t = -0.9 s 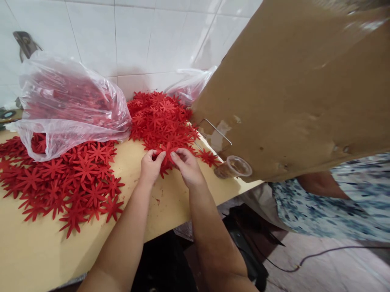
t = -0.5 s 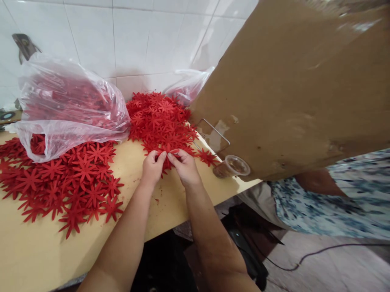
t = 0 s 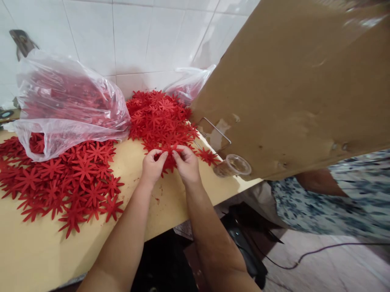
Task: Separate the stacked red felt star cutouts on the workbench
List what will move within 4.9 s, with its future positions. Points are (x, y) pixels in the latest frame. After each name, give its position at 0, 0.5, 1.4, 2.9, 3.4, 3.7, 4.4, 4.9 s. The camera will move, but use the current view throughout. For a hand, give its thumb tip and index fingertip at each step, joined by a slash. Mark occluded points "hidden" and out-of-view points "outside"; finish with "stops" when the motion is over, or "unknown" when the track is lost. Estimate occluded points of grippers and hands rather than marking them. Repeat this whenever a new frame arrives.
stack of red felt star cutouts: (169, 157) (165, 157) (165, 154) (162, 154) (156, 153) (151, 150) (166, 159) (172, 159)
left hand: (168, 153)/(166, 156) (160, 151)/(159, 154) (168, 153)/(165, 160) (159, 148)/(158, 148) (153, 147)/(151, 147) (148, 144)/(148, 149) (168, 157)/(168, 156) (169, 160)/(169, 158)
right hand: (172, 151)/(173, 151) (191, 141)/(189, 139) (167, 156)/(168, 150) (170, 157)/(171, 156) (162, 162)/(161, 153) (160, 161)/(155, 155) (169, 156)/(171, 155) (179, 152)/(180, 156)

